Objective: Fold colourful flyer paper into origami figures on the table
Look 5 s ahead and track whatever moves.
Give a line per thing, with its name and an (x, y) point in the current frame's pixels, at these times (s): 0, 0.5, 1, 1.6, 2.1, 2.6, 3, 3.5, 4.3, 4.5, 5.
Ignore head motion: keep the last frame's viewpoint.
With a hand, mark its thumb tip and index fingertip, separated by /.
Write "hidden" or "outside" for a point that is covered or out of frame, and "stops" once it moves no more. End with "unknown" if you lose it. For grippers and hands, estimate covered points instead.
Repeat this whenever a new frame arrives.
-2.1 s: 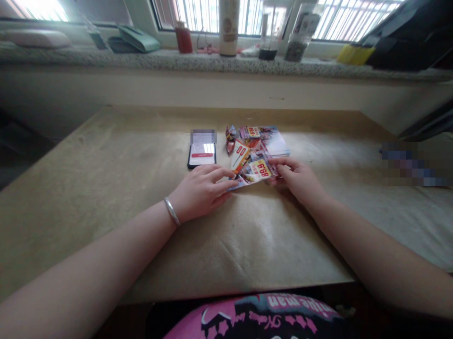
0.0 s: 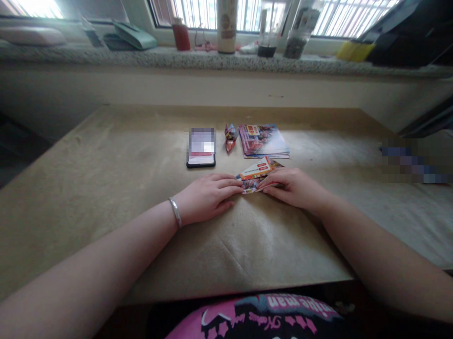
left hand: (234, 203)/(246, 191) (230, 199)/(245, 186) (232, 202)/(246, 186) (234, 200)/(247, 193) (233, 201)/(246, 193) (234, 201)/(243, 191) (234, 201)/(242, 193) (235, 201)/(241, 194) (237, 201)/(238, 195) stops
right hand: (264, 190)/(258, 191) (267, 180)/(267, 183) (271, 178)/(279, 183) (259, 179)/(256, 174) (256, 180)/(259, 183) (254, 179)/(259, 180) (245, 185)/(248, 186) stops

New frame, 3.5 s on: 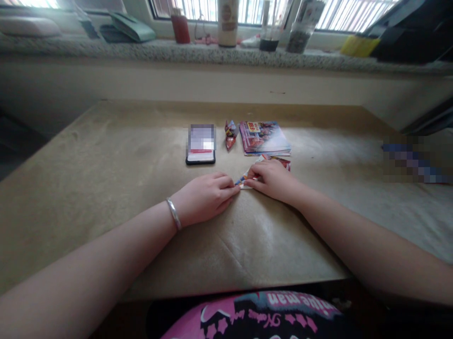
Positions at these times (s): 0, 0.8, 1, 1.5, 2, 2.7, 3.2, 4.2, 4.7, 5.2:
left hand: (235, 198)/(242, 191) (238, 198)/(239, 192) (237, 197)/(239, 192) (226, 197)/(237, 193) (219, 194)/(230, 198) (229, 195)/(239, 192) (230, 197)/(237, 192) (219, 193)/(230, 197) (230, 195)/(237, 194) (236, 199)/(241, 192)
right hand: (244, 182)/(251, 182) (244, 182)/(251, 181) (243, 182)/(251, 181) (244, 183)/(251, 183) (245, 184)/(251, 183) (244, 183)/(251, 184) (244, 183)/(251, 183) (244, 185)/(252, 184) (249, 182)/(256, 182) (254, 179)/(257, 178)

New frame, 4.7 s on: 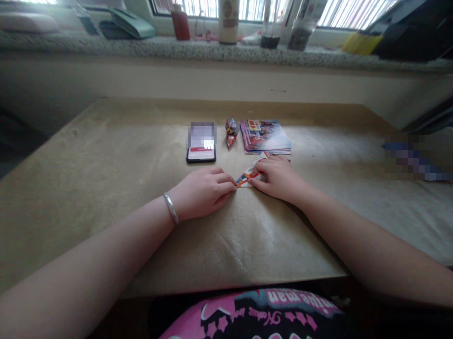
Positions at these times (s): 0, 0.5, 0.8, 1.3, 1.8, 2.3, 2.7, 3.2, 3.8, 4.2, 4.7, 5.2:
folded colourful flyer sheet: (251, 172) (254, 171) (257, 171) (259, 170) (245, 172) (248, 170) (248, 170) (246, 170) stops
left hand: (230, 193)/(236, 192) (236, 197)/(240, 190) (235, 197)/(244, 186) (236, 202)/(246, 185) (226, 196)/(234, 190) (228, 194)/(233, 191) (228, 194)/(233, 191) (229, 194)/(239, 187) (227, 193)/(239, 188) (222, 194)/(235, 192) (216, 194)/(227, 194) (213, 192)/(223, 194)
right hand: (249, 180)/(256, 180) (253, 177)/(257, 176) (262, 174)/(262, 171) (267, 168)/(270, 169) (250, 168)/(250, 170) (257, 170)/(267, 176) (257, 172)/(267, 177) (255, 172)/(264, 176) (251, 184)/(243, 188) (250, 189)/(240, 190) (245, 192)/(229, 189) (251, 191)/(237, 190)

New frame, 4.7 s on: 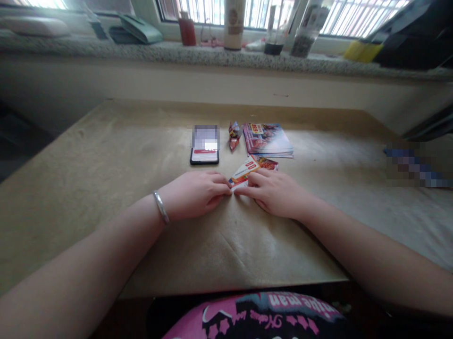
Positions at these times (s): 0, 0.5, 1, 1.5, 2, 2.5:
left hand: (223, 197)/(233, 197) (220, 195)/(229, 197) (216, 196)/(228, 198) stops
right hand: (250, 195)/(235, 192) (256, 194)/(243, 192) (265, 191)/(251, 192) (271, 189)/(260, 192) (279, 186)/(266, 192) (285, 186)/(271, 192)

